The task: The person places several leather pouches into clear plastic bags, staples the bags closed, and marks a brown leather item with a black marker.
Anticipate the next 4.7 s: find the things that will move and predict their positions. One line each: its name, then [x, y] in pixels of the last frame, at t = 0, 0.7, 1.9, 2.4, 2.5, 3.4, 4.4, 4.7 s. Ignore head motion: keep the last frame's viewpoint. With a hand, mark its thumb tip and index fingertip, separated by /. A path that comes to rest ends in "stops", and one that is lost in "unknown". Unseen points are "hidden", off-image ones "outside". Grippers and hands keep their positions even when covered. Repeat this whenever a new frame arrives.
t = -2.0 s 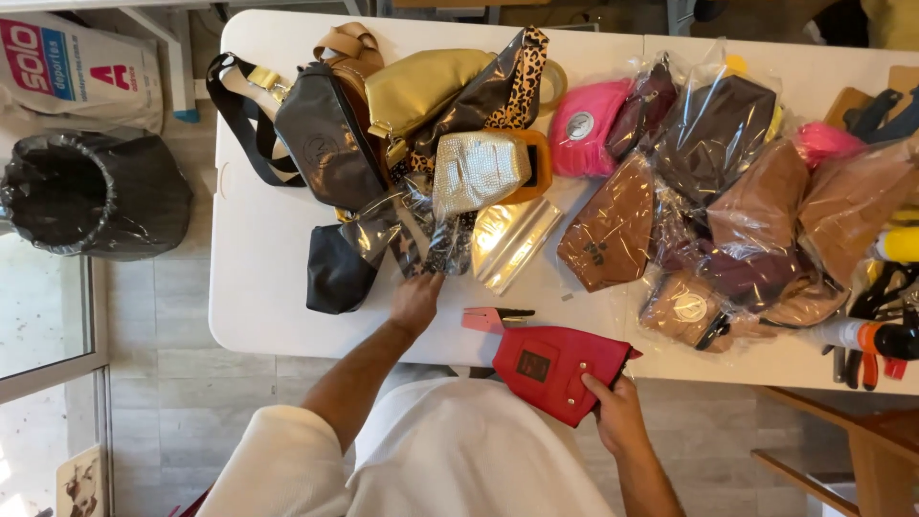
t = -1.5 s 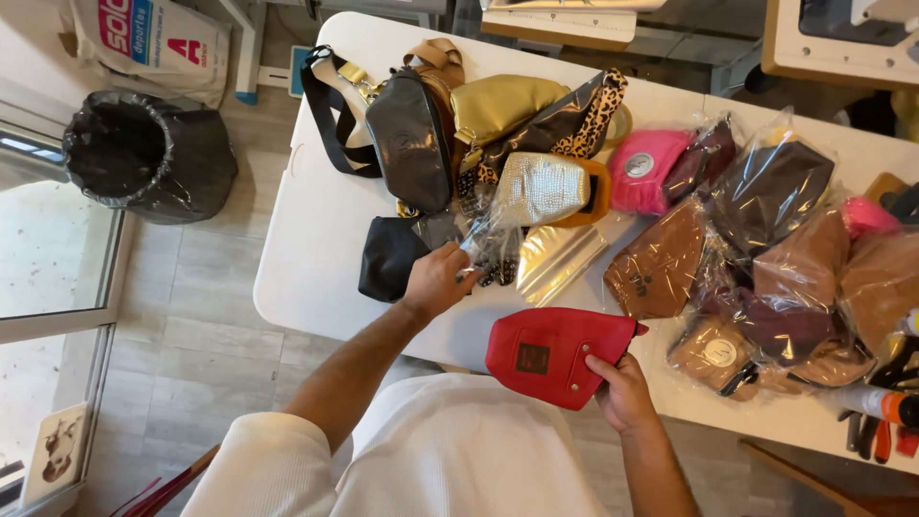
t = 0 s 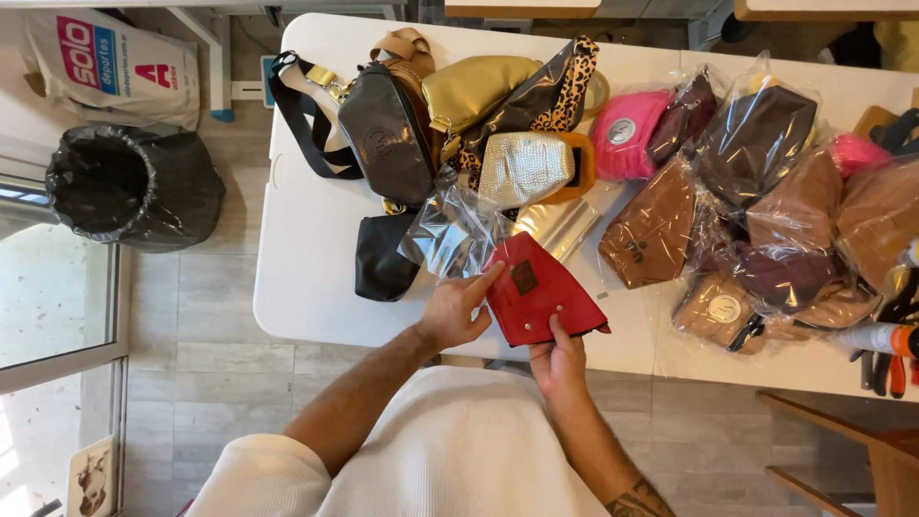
red leather pouch: [541, 294] [516, 283] [501, 341] [520, 339] [522, 331] [493, 326] [506, 321] [508, 306]
clear plastic bag: [452, 237] [442, 220] [499, 242] [542, 248] [543, 245] [496, 326] [500, 316] [508, 313]
left hand: [485, 300]/[505, 265] [464, 254]/[463, 241] [471, 279]/[482, 263] [492, 307]/[495, 277] [493, 298]/[498, 291] [435, 303]/[441, 306] [454, 298]/[454, 299] [486, 314]/[476, 319]
right hand: [555, 308]/[561, 298] [527, 307]/[537, 288] [533, 302]/[536, 309] [572, 338]/[569, 336] [572, 334]/[568, 335] [552, 342]/[549, 360] [547, 325]/[547, 339] [540, 330]/[556, 311]

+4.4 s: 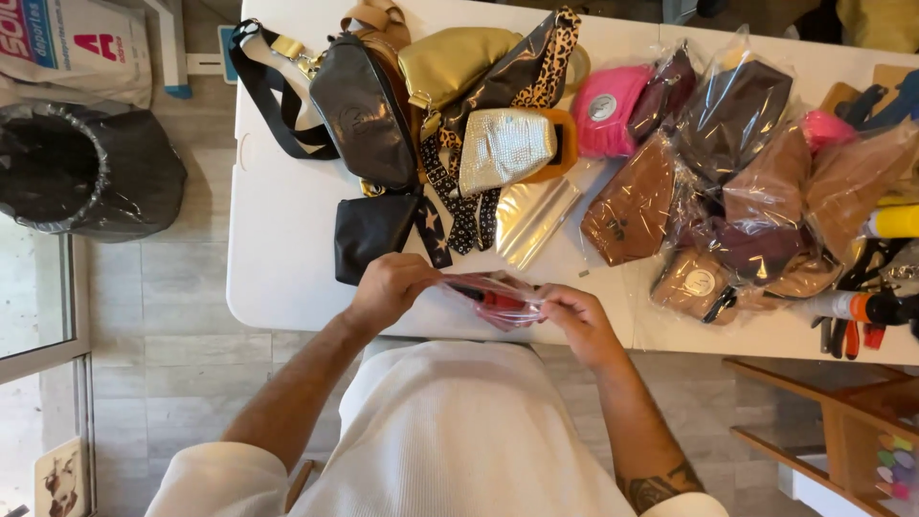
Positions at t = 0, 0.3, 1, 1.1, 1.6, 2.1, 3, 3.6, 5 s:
red leather pouch: [497, 300] [499, 285] [465, 326] [462, 330] [449, 329] [441, 325] [485, 305] [481, 293] hidden
clear plastic bag: [491, 296] [499, 292] [464, 319] [461, 321] [448, 320] [441, 318] [485, 303] [481, 290] hidden
pink stapler: [510, 294] [510, 294] [510, 294] [510, 294] [510, 294] [510, 294] [513, 292] [606, 276] [513, 298]
left hand: [443, 279]/[443, 280] [478, 294]/[467, 299] [452, 300]/[457, 311] [450, 302]/[458, 302] [439, 304]/[453, 306] [423, 296]/[438, 293] [465, 310]/[454, 315] [471, 289]/[448, 294] [466, 268]/[456, 286]
right hand: [538, 302]/[538, 316] [531, 307]/[546, 288] [487, 304]/[492, 298] [491, 304]/[490, 310] [457, 334]/[462, 317] [453, 329]/[450, 319] [515, 318]/[527, 270] [592, 309]/[605, 271] [539, 322]/[555, 270]

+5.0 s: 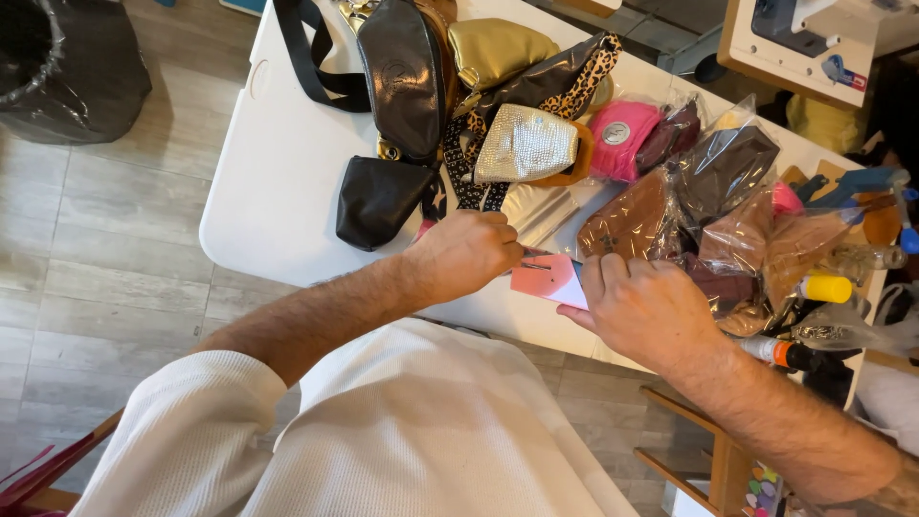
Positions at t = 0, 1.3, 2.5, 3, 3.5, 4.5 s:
red leather pouch: hidden [518, 245] [499, 251] [446, 178] [586, 254] [786, 209]
clear plastic bag: hidden [518, 242] [499, 248] [440, 175] [581, 248] [784, 211]
pink stapler: [553, 280] [579, 274] [556, 268] [496, 295] [493, 293] [489, 288]
left hand: [508, 244]/[496, 260] [521, 232]/[509, 228] [505, 222]/[496, 230] [507, 210]/[490, 212] [636, 291]/[638, 299] [484, 310]/[495, 294]
right hand: [572, 307]/[600, 261] [580, 296]/[615, 248] [568, 298]/[602, 249] [494, 308]/[517, 293] [616, 290]/[577, 271] [793, 264]/[804, 236]

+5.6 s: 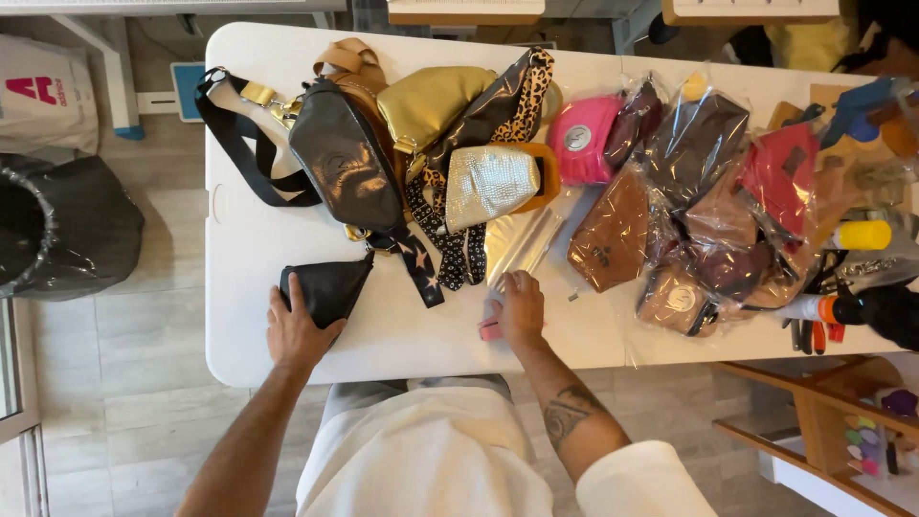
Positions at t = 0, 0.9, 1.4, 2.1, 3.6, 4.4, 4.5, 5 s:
clear plastic bag: [520, 247] [541, 254] [577, 240] [479, 342] [484, 310] [509, 305] [493, 298] [434, 304]
left hand: [343, 322]/[291, 273] [508, 301]/[482, 241] [504, 282]/[503, 268] [481, 306]/[476, 290] [535, 361]/[550, 362] [418, 272]/[410, 255] [398, 261]/[403, 260] [389, 279]/[348, 255]
right hand: [495, 301]/[504, 278] [580, 285]/[581, 286] [637, 241]/[641, 242] [478, 320]/[475, 321] [467, 288]/[470, 250] [564, 239]/[479, 213] [540, 245]/[471, 228] [511, 333]/[468, 269]

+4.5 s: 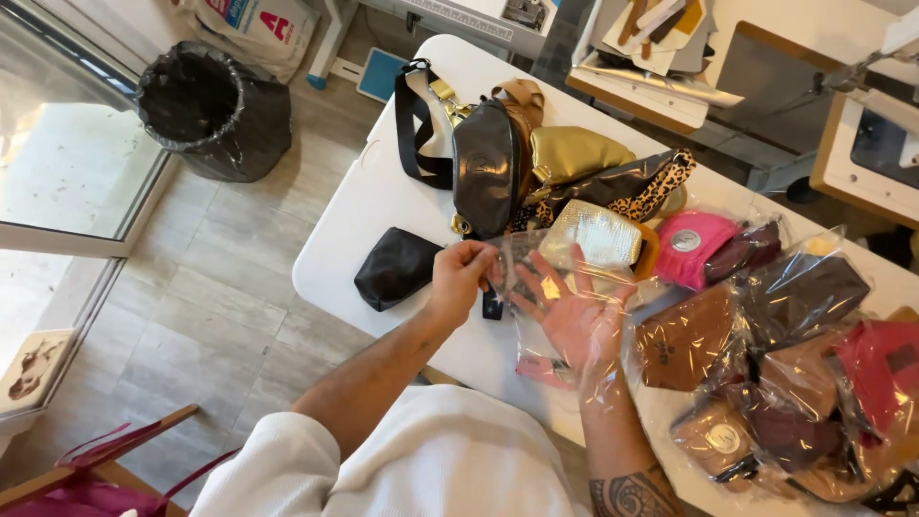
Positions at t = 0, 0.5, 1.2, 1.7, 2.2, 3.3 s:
black leather pouch: [395, 267] [395, 267] [406, 260] [429, 326] [578, 430] [554, 366]
clear plastic bag: [566, 306] [511, 290] [548, 268] [525, 285] [538, 284] [547, 261]
left hand: [491, 250]/[495, 252] [479, 258]/[453, 227] [413, 307]/[399, 240] [417, 345]/[438, 319] [493, 334]/[512, 298] [554, 324]/[563, 319]
right hand: [624, 286]/[571, 246] [560, 350]/[542, 287] [517, 311]/[552, 287] [504, 378]/[522, 339] [607, 444]/[614, 435] [567, 384]/[570, 392]

